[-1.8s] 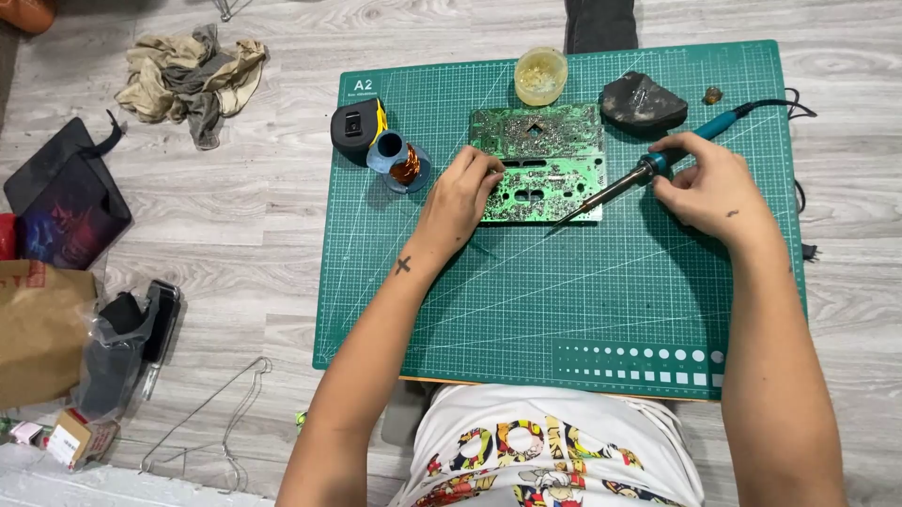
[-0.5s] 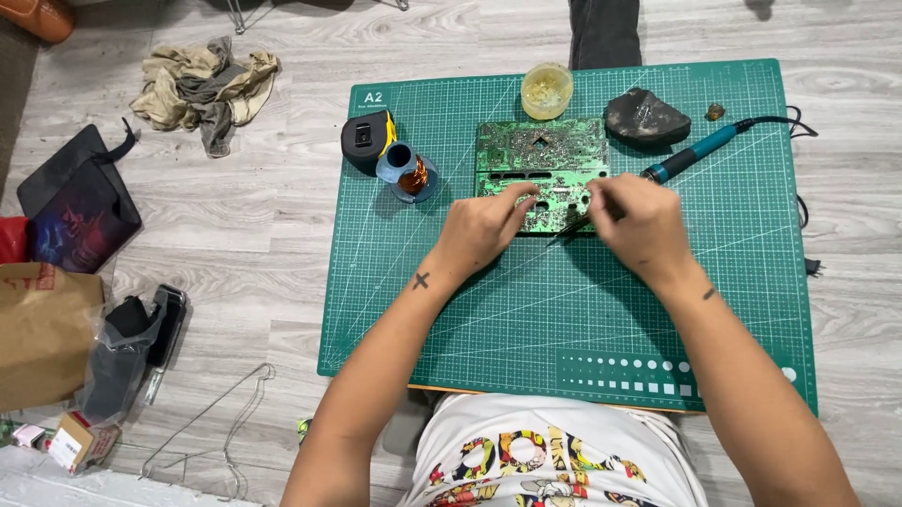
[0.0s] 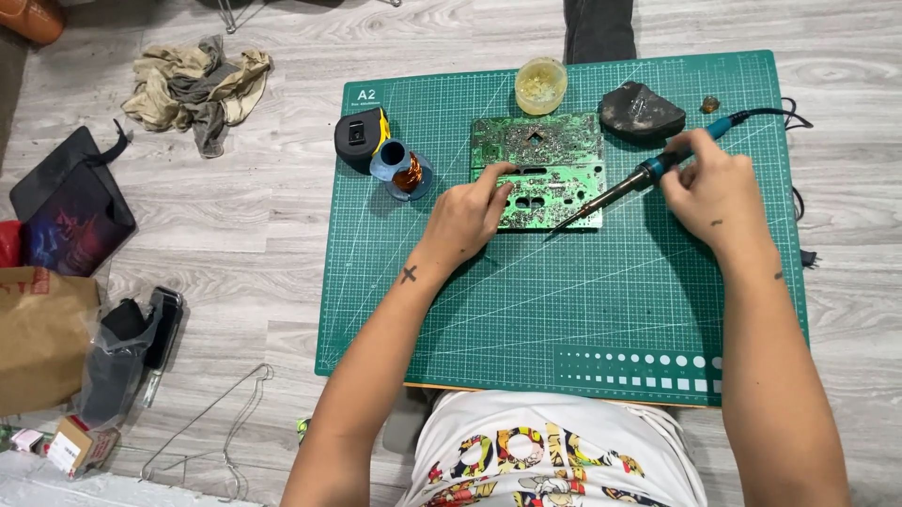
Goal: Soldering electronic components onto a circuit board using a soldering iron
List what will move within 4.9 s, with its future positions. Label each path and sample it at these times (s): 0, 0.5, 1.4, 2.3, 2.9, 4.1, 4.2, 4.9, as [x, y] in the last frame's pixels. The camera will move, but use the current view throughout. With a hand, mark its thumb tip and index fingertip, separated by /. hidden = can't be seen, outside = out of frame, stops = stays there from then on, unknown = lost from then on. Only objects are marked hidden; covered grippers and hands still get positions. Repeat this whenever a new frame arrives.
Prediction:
teal-handled soldering iron: [655, 168] [660, 161] [671, 144] [674, 141] [673, 151] [654, 156] stops
left hand: [508, 187]/[511, 166] [507, 181]/[505, 173] [499, 175]/[495, 157] [500, 171]/[501, 169] [506, 178]/[510, 172] [502, 183]/[511, 175] [501, 183]/[510, 175] [506, 191]/[506, 179]
right hand: [677, 175]/[672, 150] [679, 173]/[668, 145] [685, 138]/[732, 120] [679, 130]/[736, 118] [675, 129]/[685, 126] [615, 310]/[683, 242] [624, 310]/[697, 244] [682, 188]/[685, 151]

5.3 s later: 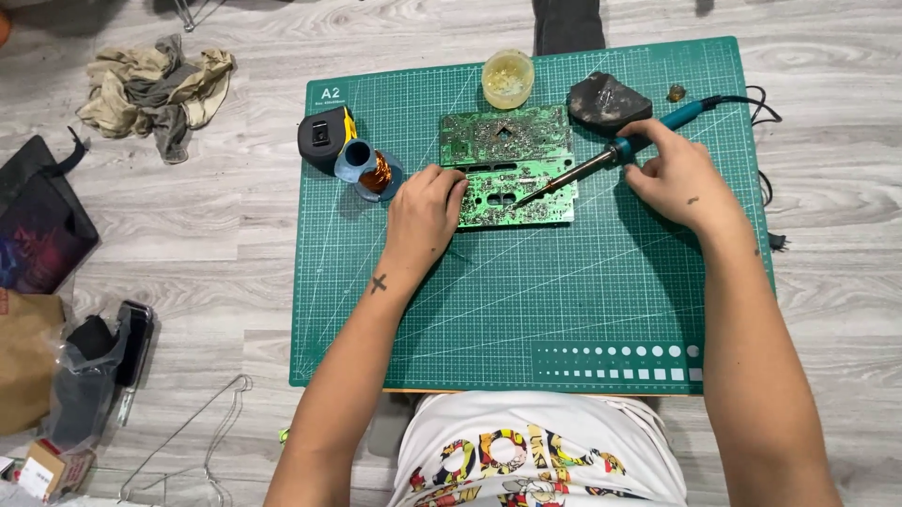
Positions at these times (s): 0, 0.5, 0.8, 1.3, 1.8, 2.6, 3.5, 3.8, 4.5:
teal-handled soldering iron: [617, 149] [617, 160] [605, 164] stops
small table topped with green cutting mat: [531, 217] [531, 217] [531, 217] [519, 240] [521, 234] [521, 228] [510, 226] stops
left hand: [462, 181]/[458, 181] [472, 189]/[471, 180] [316, 202]/[319, 177] [302, 304]/[292, 296] [303, 289]/[303, 286] [306, 294]/[293, 283] [472, 207]/[450, 194] [463, 189]/[462, 181] [492, 195]/[501, 181]
right hand: [636, 175]/[626, 135] [633, 181]/[627, 139] [740, 193]/[761, 178] [718, 235]/[739, 192] [721, 229]/[747, 195] [728, 237]/[750, 201] [572, 183]/[566, 171] [534, 183]/[527, 172] [513, 186]/[508, 180]

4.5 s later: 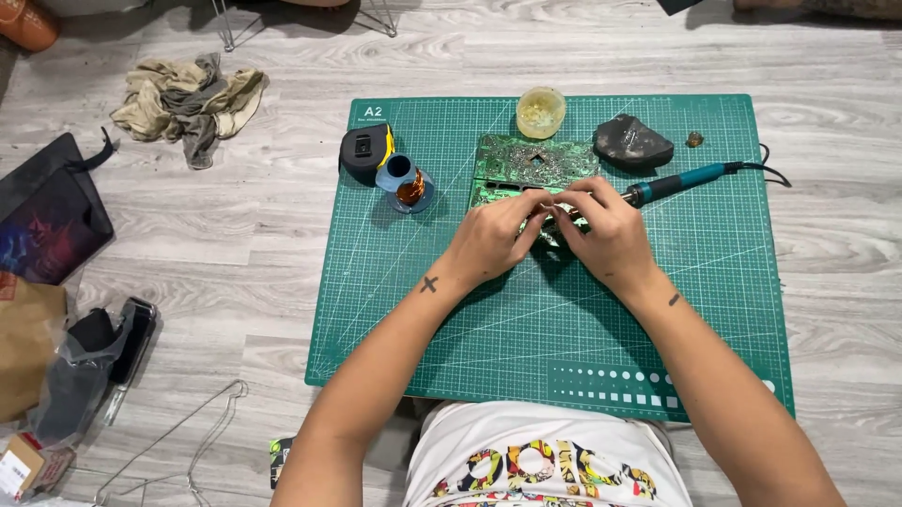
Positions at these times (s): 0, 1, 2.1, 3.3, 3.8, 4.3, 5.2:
teal-handled soldering iron: [638, 194] [638, 194] [638, 194] [638, 194] [644, 195] [643, 205] [712, 161]
green circuit board: [534, 190] [534, 190] [534, 190] [534, 190] [534, 190] [540, 194] [538, 222]
left hand: [541, 211]/[552, 198] [538, 203]/[540, 201] [535, 199]/[538, 197] [541, 209]/[542, 206] [524, 204]/[523, 200] [508, 191]/[507, 192] [520, 207]/[519, 205]
right hand: [559, 206]/[556, 199] [549, 207]/[551, 212] [556, 208]/[555, 206] [561, 207]/[559, 209] [663, 208]/[658, 188] [642, 219]/[633, 200] [718, 151]/[738, 129]

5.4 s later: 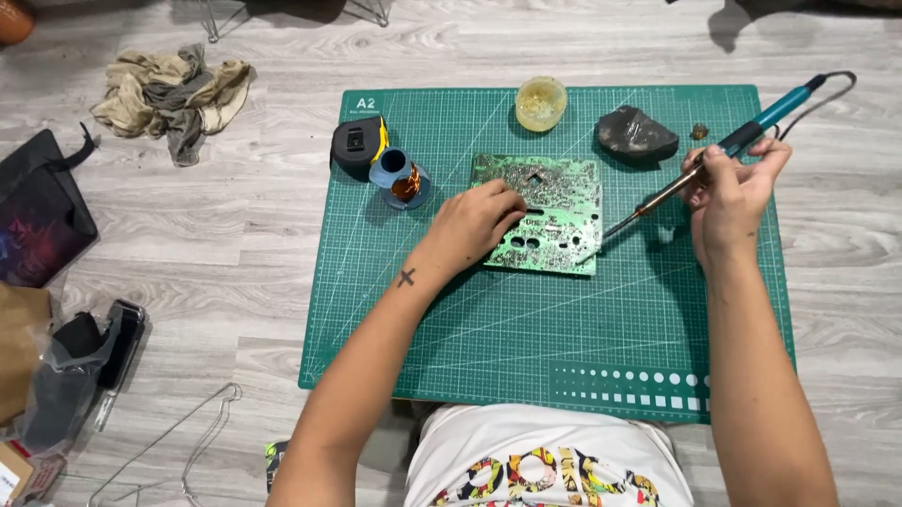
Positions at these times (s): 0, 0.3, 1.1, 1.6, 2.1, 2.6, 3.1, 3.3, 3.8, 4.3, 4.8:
teal-handled soldering iron: [705, 163] [685, 164] [659, 187] [669, 192] [668, 191] [667, 192] [666, 191] [665, 192] [664, 191] [658, 195] [655, 194]
right hand: [713, 150]/[755, 147] [678, 161]/[688, 129] [634, 194]/[635, 173] [650, 178]/[648, 186] [649, 179]/[645, 188] [647, 179]/[644, 188] [647, 180]/[643, 189] [647, 179]/[642, 187] [646, 179]/[643, 186] [640, 181]/[637, 189] [636, 181]/[634, 192]

